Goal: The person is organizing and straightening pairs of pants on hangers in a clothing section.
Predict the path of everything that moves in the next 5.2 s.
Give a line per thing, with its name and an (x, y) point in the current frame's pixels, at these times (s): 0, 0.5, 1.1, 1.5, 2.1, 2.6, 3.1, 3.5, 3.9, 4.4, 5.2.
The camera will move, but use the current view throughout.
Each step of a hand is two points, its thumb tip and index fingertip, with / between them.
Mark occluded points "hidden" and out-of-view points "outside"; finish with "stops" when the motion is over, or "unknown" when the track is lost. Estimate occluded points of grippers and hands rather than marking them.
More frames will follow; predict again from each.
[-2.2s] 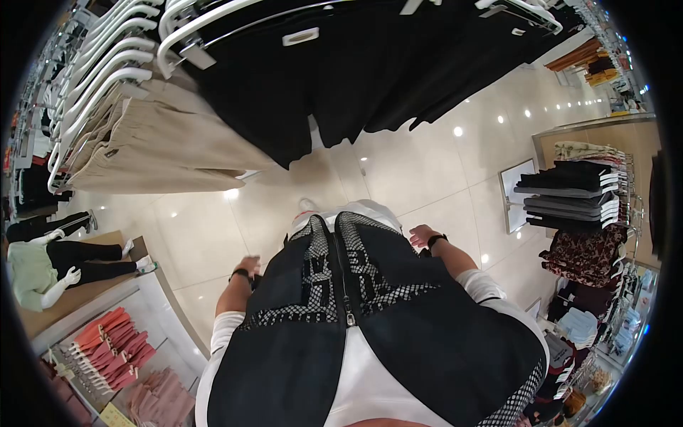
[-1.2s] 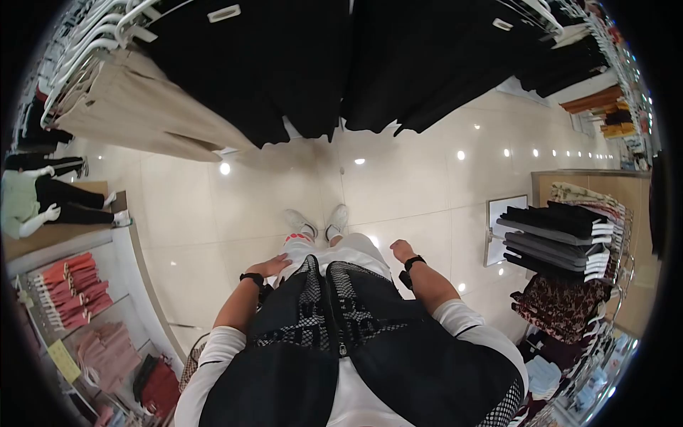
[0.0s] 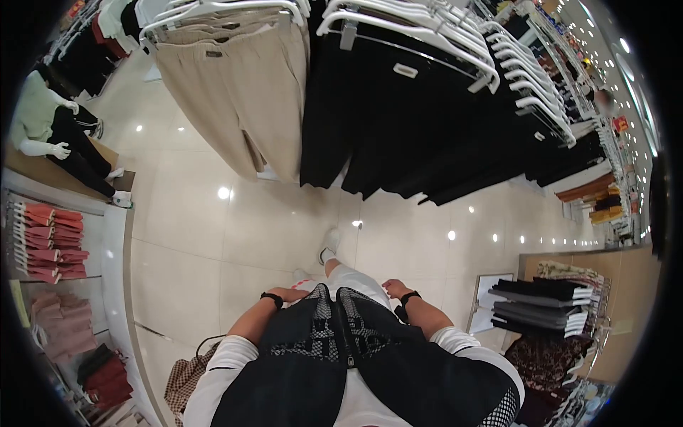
beige pants on white hangers: (243, 96) (243, 96) (243, 96) (248, 90) (245, 91) (248, 94) (235, 102) (224, 101) (220, 97) (218, 90) (236, 91)
left hand: (311, 295)/(309, 297) (283, 251)/(279, 251) (157, 57)/(152, 40) (181, 22)/(182, 8) (197, 0)/outside (184, 16)/(186, 8) (187, 23)/(181, 17) (177, 21)/(177, 20) (176, 14)/(178, 15) (180, 13)/(183, 11) (182, 8)/(185, 9)
right hand: (384, 288)/(379, 286) (355, 197)/(354, 198) (278, 46)/(264, 23) (269, 12)/outside (229, 18)/(256, 3) (232, 17)/(258, 4) (233, 18)/(260, 8) (233, 17)/(262, 9) stops

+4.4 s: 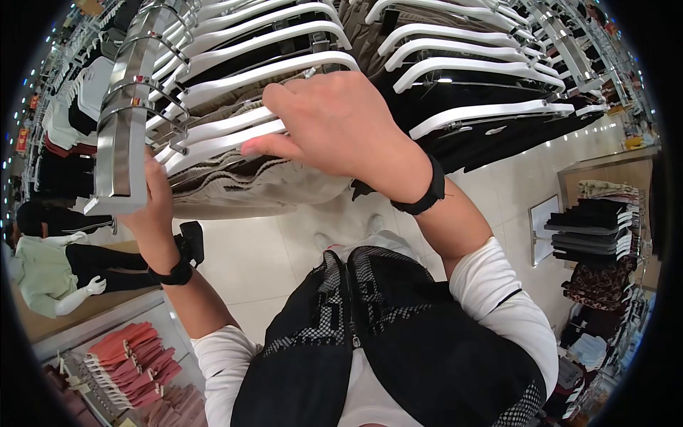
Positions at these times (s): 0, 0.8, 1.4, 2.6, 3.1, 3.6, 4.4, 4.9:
beige pants on white hangers: (245, 181) (264, 176) (264, 166) (246, 199) (262, 194) (270, 181) (271, 160) (255, 176)
left hand: (148, 159)/(147, 149) (148, 160)/(149, 147) (145, 156)/(156, 154) (159, 197)/(153, 166) (174, 192)/(162, 166) (151, 163)/(141, 134) (169, 151)/(151, 126) (165, 149)/(150, 124)
right hand: (251, 154)/(297, 115) (252, 151)/(296, 112) (256, 143)/(281, 99) (342, 182)/(317, 170) (335, 166)/(314, 139) (286, 113)/(295, 50) (317, 88)/(307, 64) (318, 91)/(303, 64)

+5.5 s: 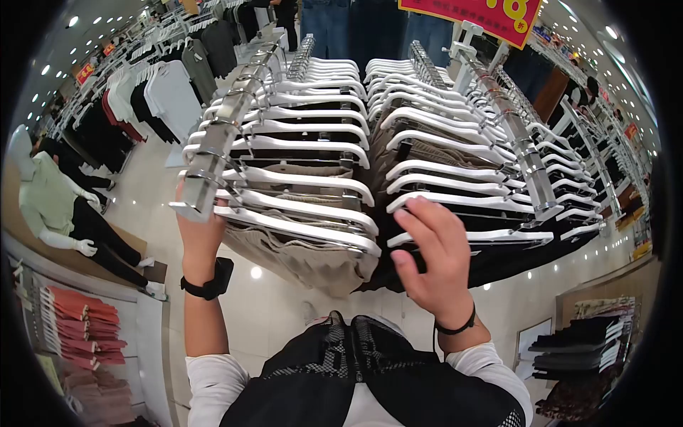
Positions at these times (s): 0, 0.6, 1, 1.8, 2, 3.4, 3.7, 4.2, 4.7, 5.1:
black pants on white hanger: (480, 258) (480, 258) (480, 258) (468, 262) (473, 264) (471, 248) (473, 250) (475, 244) (479, 242) (473, 250)
left hand: (212, 197)/(214, 169) (288, 264)/(294, 248) (324, 219)/(323, 187) (436, 262)/(454, 230) (456, 250)/(454, 240) (457, 200)/(462, 163) (462, 200)/(455, 169) (457, 198)/(456, 163) (459, 186)/(456, 161) (446, 202)/(444, 177)
right hand: (395, 253)/(399, 215) (440, 247)/(450, 205) (492, 273)/(491, 261) (536, 243)/(548, 221) (543, 235)/(545, 217) (539, 205)/(541, 190) (543, 207)/(543, 191) (533, 211)/(539, 184) (530, 224)/(535, 196) (528, 220)/(536, 199)

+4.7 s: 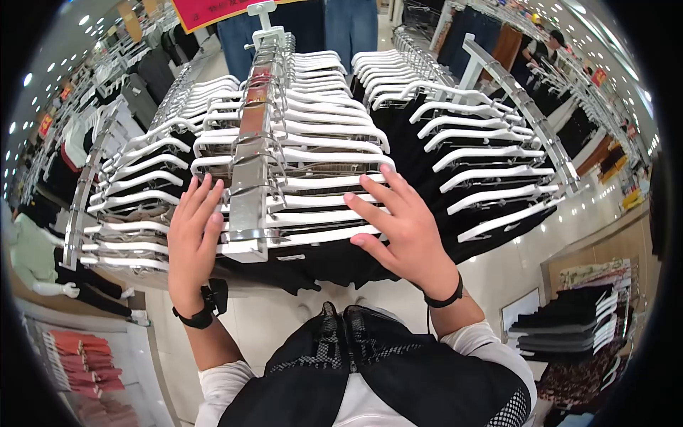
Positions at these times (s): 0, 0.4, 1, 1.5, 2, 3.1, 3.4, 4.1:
black pants on white hanger: (304, 262) (303, 270) (305, 272) (286, 275) (275, 272) (276, 271) (280, 270) (295, 254)
left hand: (216, 213)/(220, 184) (217, 230)/(216, 203) (210, 223)/(214, 195) (205, 238)/(207, 225) (215, 238)/(211, 223) (219, 237)/(209, 209) (219, 238)/(210, 211) (215, 240)/(207, 220)
right hand: (353, 238)/(351, 198) (351, 233)/(351, 204) (357, 231)/(352, 205) (368, 215)/(359, 198) (383, 212)/(379, 204) (391, 212)/(392, 206) (385, 216)/(388, 208) (376, 199)/(379, 193)

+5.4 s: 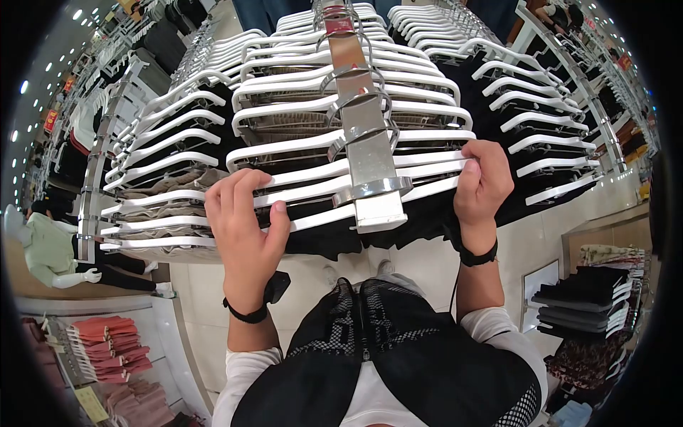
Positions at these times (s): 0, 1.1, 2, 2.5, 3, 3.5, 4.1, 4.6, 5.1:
black pants on white hanger: (363, 230) (362, 234) (376, 232) (379, 233) (370, 245) (337, 253) (323, 256) (326, 257) (339, 253)
left hand: (275, 206)/(266, 179) (276, 207)/(262, 182) (268, 204)/(253, 181) (266, 211)/(251, 187) (271, 216)/(251, 196) (255, 226)/(241, 193) (275, 230)/(254, 194) (264, 215)/(254, 184) (255, 204)/(257, 174)
right hand: (467, 158)/(465, 150) (468, 159)/(467, 153) (458, 154)/(460, 150) (456, 153)/(457, 149) (457, 151)/(455, 147) (455, 167)/(451, 149) (434, 191)/(429, 164) (433, 198)/(433, 172) (427, 199)/(433, 167)

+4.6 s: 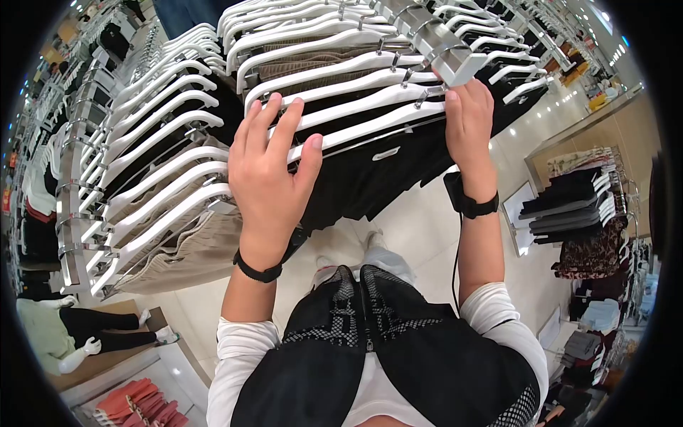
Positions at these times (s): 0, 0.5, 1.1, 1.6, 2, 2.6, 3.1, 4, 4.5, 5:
black pants on white hanger: (382, 165) (396, 154) (405, 151) (409, 150) (408, 153) (408, 152) (407, 152) (405, 157) stops
left hand: (311, 137)/(298, 103) (298, 129)/(295, 96) (299, 132)/(296, 105) stops

